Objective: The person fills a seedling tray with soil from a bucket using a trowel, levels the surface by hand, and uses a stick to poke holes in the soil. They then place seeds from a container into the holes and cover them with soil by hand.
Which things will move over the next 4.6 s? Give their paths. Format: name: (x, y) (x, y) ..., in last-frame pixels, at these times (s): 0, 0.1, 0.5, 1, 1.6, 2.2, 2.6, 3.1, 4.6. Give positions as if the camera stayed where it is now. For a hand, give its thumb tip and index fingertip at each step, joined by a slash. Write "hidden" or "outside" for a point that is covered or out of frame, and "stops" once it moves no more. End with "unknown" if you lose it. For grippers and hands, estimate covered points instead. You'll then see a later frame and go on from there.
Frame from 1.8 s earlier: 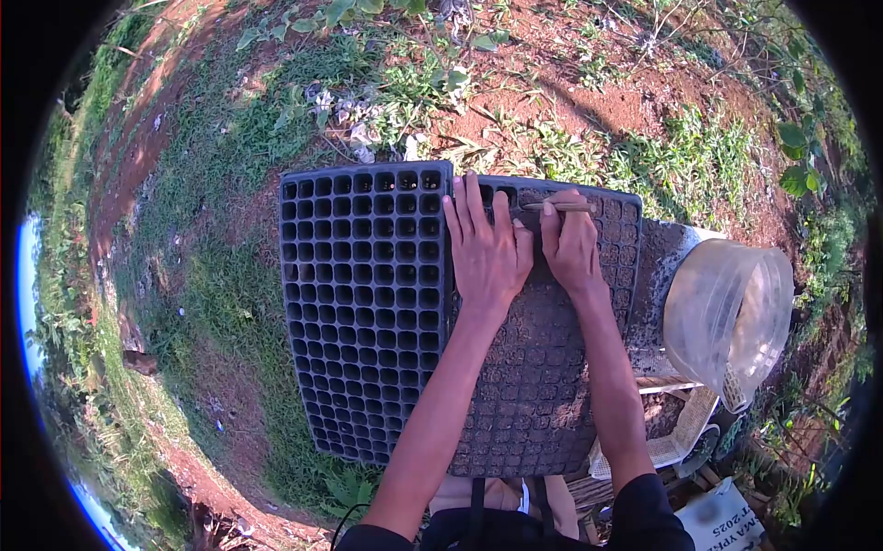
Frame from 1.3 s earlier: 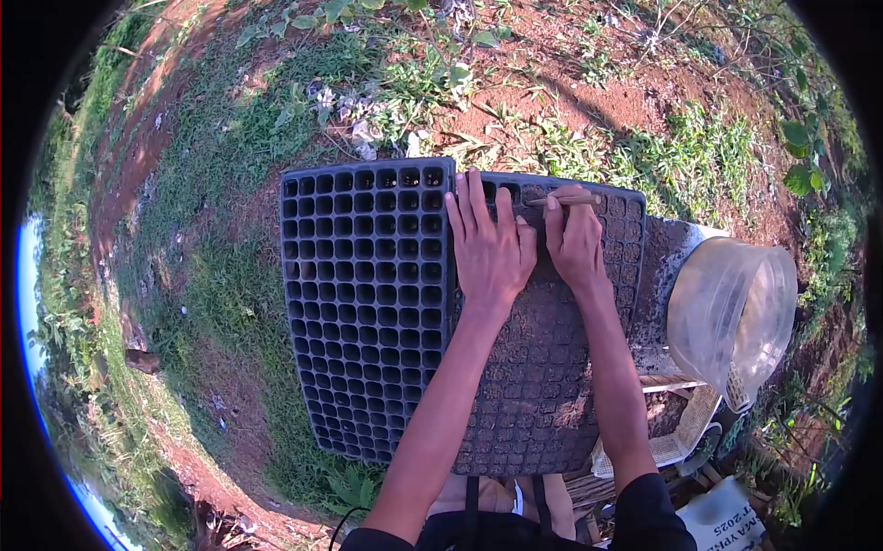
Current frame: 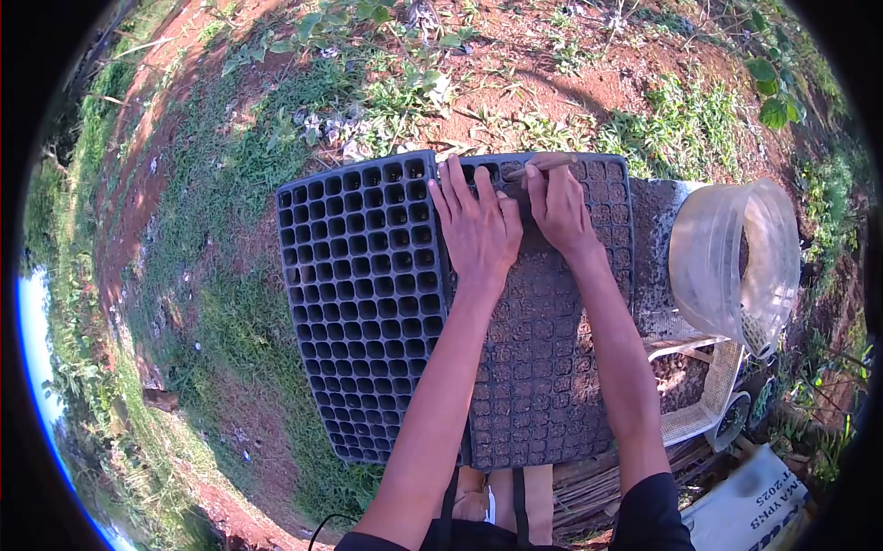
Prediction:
thin wooden stick: (539, 167) (535, 167) (574, 202) (555, 306) stops
left hand: (498, 194)/(479, 171) (498, 194)/(479, 171) (498, 193)/(480, 170) (497, 190)/(482, 170) (501, 191)/(487, 168) (544, 411)/(536, 400) (456, 417)/(452, 416) (464, 441)/(460, 420) (531, 470)/(527, 458)
right hand: (526, 170)/(531, 165) (523, 171)/(527, 166) (555, 201)/(557, 187) (597, 346)/(596, 323) (654, 389)/(663, 378) (667, 390)/(671, 386) (663, 372)/(672, 362) (660, 376)/(668, 374) (540, 450)/(531, 443)

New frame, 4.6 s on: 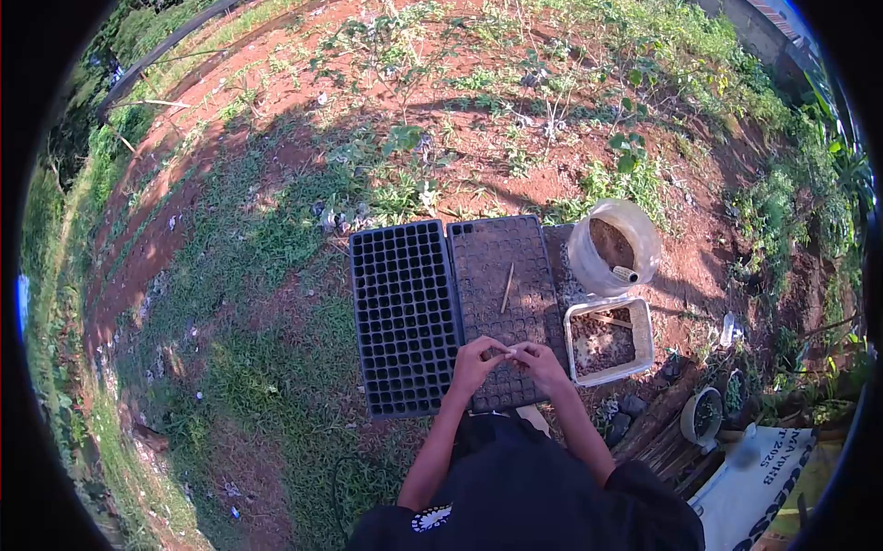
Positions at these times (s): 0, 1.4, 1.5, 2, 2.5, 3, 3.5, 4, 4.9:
left hand: (508, 355)/(505, 348) (476, 240)/(473, 232) (476, 240)/(473, 232) (474, 240)/(471, 230) (473, 242)/(465, 226) stops
right hand: (512, 353)/(507, 354) (492, 237)/(485, 228) (491, 236)/(485, 229) (490, 235)/(482, 229) (490, 232)/(486, 225) (484, 233)/(485, 227) stops

